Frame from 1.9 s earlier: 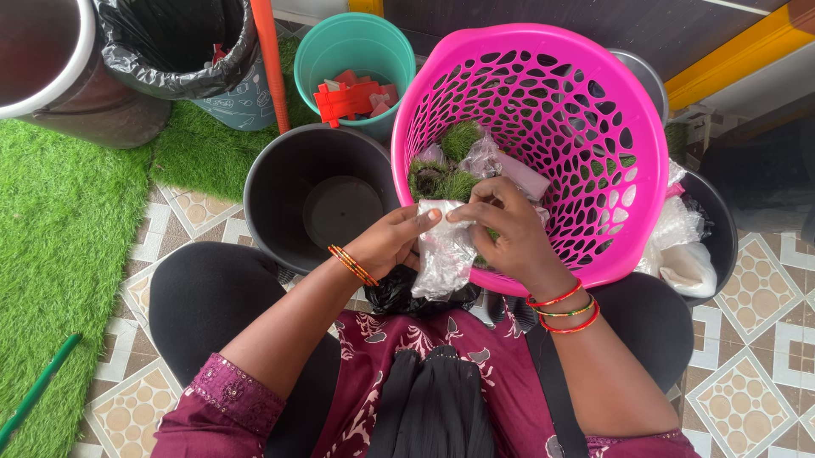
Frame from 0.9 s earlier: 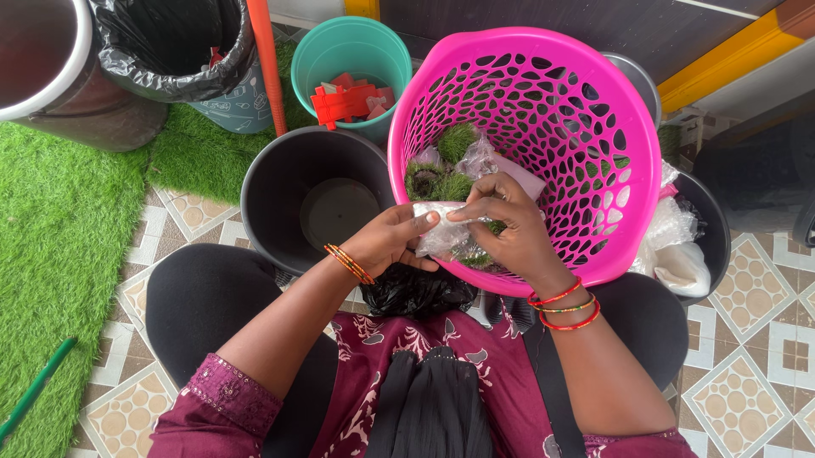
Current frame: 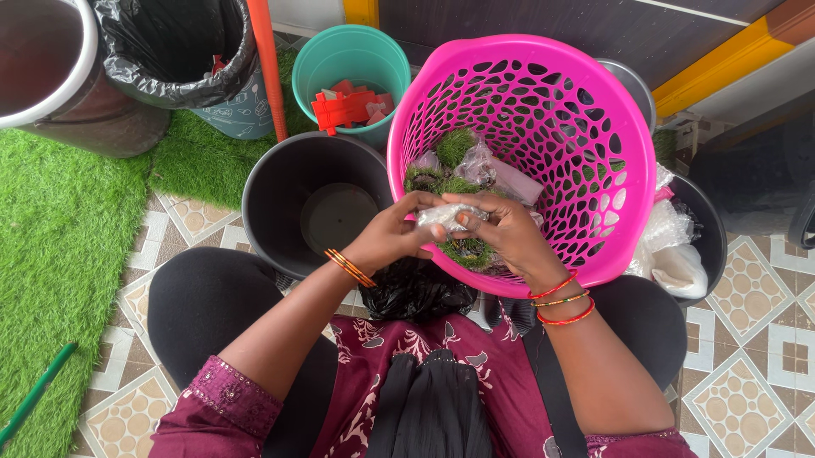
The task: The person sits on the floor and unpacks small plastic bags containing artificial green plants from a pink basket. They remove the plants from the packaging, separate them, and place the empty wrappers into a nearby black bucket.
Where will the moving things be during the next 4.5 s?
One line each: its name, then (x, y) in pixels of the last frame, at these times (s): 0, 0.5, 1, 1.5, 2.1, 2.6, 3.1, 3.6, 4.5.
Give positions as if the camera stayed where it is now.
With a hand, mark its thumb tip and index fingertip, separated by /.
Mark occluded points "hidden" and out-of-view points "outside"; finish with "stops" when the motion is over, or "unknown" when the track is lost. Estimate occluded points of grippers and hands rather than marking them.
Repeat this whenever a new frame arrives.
small clear plastic wrapper: (451, 218) (446, 228) (436, 225) (466, 229) (693, 208) (731, 190) (679, 189) (644, 188) hidden
left hand: (440, 231)/(441, 207) (431, 234)/(437, 220) (429, 236)/(428, 211) (451, 233)/(455, 215) (653, 204)/(669, 196) (699, 184)/(710, 175) (664, 179)/(666, 172) (620, 210)/(624, 196) (553, 104)/(555, 106)
right hand: (460, 216)/(447, 198) (457, 236)/(440, 216) (450, 235)/(439, 211) (480, 237)/(467, 208) (712, 219)/(712, 197) (737, 203)/(746, 184) (643, 199)/(663, 185) (617, 214)/(638, 195) (576, 123)/(572, 105)

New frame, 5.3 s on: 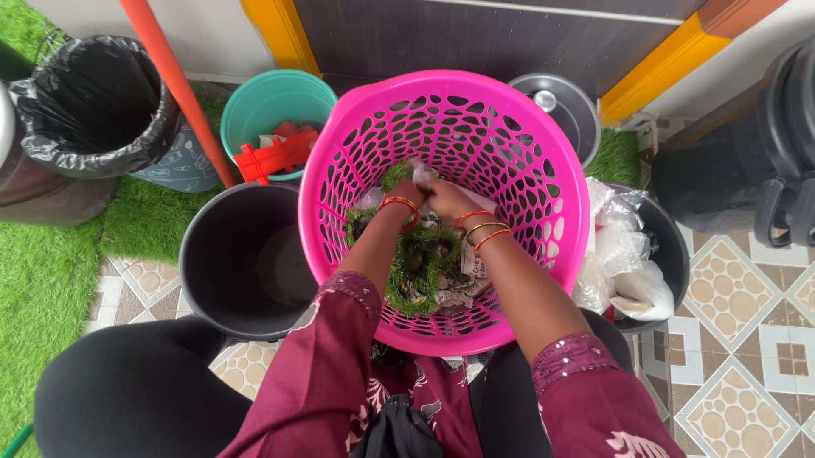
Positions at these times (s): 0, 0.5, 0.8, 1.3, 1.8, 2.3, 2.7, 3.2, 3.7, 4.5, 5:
clear plastic wrapper with colourful label: (422, 177) (405, 170) (334, 257) (319, 275) (353, 278) (355, 284) (342, 279) (352, 281) (346, 272) (339, 297) (321, 308)
left hand: (428, 194)/(411, 192) (428, 184)/(409, 149) (356, 233)/(352, 200) (318, 263)/(318, 250) (300, 259)/(295, 209) (357, 299)/(350, 265) (360, 289)/(373, 272) (334, 303)/(304, 249) (332, 306)/(339, 298) (357, 288)/(348, 243) (345, 276)/(358, 251)
right hand: (424, 193)/(409, 180) (446, 184)/(436, 186) (402, 250)/(398, 251) (369, 261)/(365, 233) (406, 250)/(402, 231) (379, 261)/(377, 242) (365, 305)/(356, 247) (372, 272)/(367, 252) (380, 257)/(378, 232) (353, 285)/(363, 250) (361, 277)/(335, 278)

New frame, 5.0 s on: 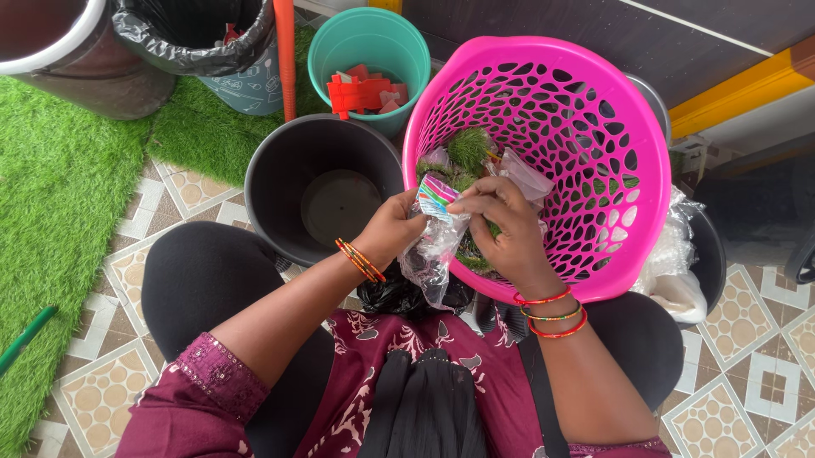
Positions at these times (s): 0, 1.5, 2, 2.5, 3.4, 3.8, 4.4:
clear plastic wrapper with colourful label: (436, 233) (453, 214) (456, 209) (449, 212) (457, 210) (460, 216) (557, 230)
left hand: (434, 217)/(448, 196) (440, 209)/(450, 192) (446, 229)/(448, 180) (446, 220)/(450, 195) (453, 225)/(447, 189) (437, 215)/(448, 188) (514, 225)/(518, 191)
right hand: (470, 215)/(455, 207) (475, 209)/(468, 182) (469, 225)/(471, 203) (472, 236)/(458, 219) (471, 212)/(467, 197) (481, 216)/(476, 201) (586, 241)/(582, 225)

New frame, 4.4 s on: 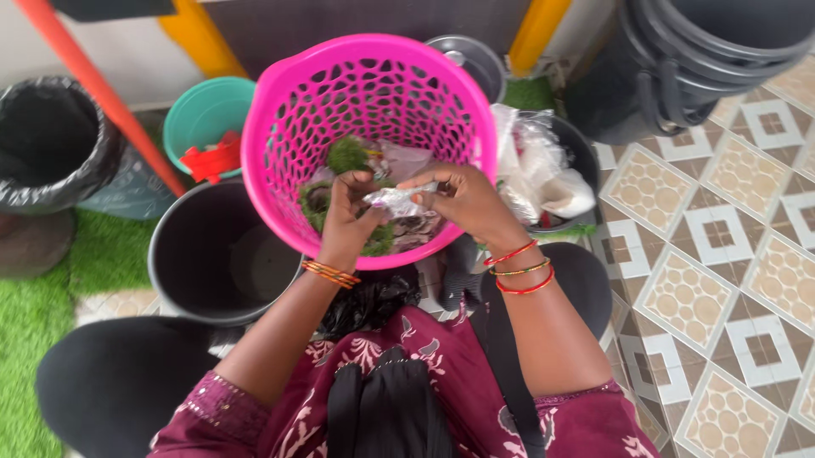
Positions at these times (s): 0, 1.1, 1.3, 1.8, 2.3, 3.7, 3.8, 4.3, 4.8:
clear plastic wrapper with colourful label: (401, 200) (541, 130) (537, 134) (518, 143) (546, 123) stops
translucent white plastic bag with black print: (406, 159) (406, 159) (406, 159) (406, 159) (406, 159) (402, 171) (402, 162) (399, 175) (384, 154)
left hand: (380, 212)/(366, 184) (536, 137)/(531, 124) (541, 129)/(528, 140) (550, 138)/(540, 148) (502, 85)/(509, 94) (403, 163)/(402, 166) (400, 166)/(399, 165) (392, 176)/(393, 166) (356, 133)/(353, 125)
right hand: (414, 199)/(405, 187) (528, 152)/(543, 137) (518, 159)/(527, 151) (507, 183)/(512, 177) (498, 104)/(498, 105) (410, 192)/(407, 178) (412, 188)/(410, 172) (407, 180)/(410, 179) (392, 128)/(404, 134)

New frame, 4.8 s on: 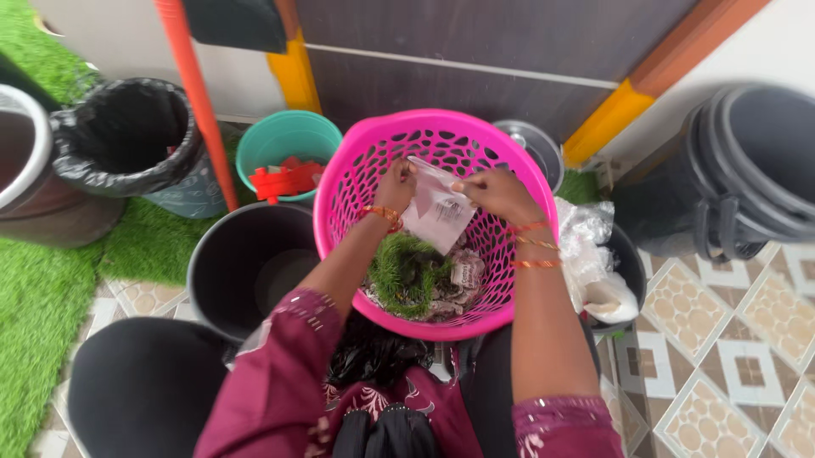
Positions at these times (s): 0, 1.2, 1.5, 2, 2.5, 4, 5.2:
translucent white plastic bag with black print: (438, 207) (266, 186) (298, 187) (345, 215) (357, 232) (387, 242) (428, 276)
left hand: (415, 179)/(413, 171) (244, 200)/(256, 190) (275, 208)/(273, 194) (247, 189)/(229, 155) (279, 217)/(287, 200) (285, 241)/(296, 221) (301, 316)/(330, 315)
right hand: (456, 188)/(463, 196) (393, 274)/(389, 223) (380, 250)/(390, 218) (461, 233)/(466, 204) (470, 229)/(473, 213) (516, 236)/(502, 213) (512, 195)/(508, 180)

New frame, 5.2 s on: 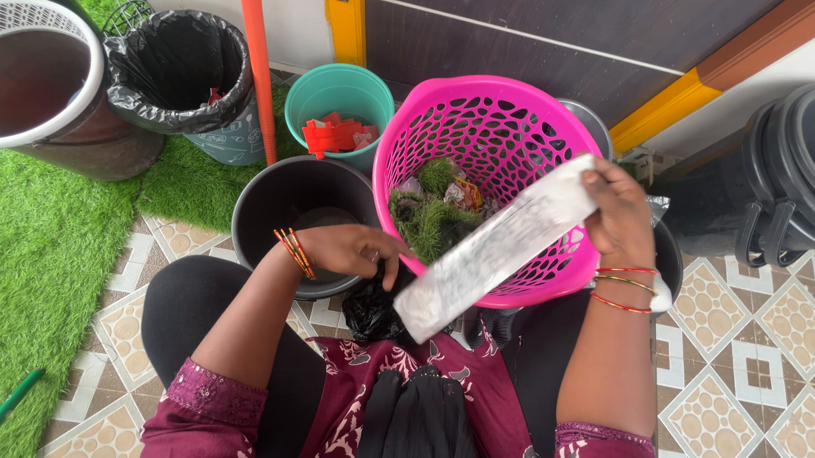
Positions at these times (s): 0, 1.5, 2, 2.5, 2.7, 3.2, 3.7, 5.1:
translucent white plastic bag with black print: (499, 246) (410, 283) (434, 259) (435, 287) (430, 282) (442, 265) (438, 264) (437, 236)
left hand: (372, 272)/(399, 274) (427, 215)/(436, 209) (425, 211)/(433, 199) (418, 213)/(444, 217) (432, 217)/(442, 212) (434, 219)/(441, 215) (433, 219)/(441, 215) (431, 219)/(429, 201)
right hand: (589, 174)/(585, 159) (452, 235)/(432, 223) (445, 221)/(447, 202) (474, 226)/(446, 219) (475, 226)/(450, 205) (461, 219)/(456, 200) (472, 222)/(454, 192) (453, 219)/(444, 188)

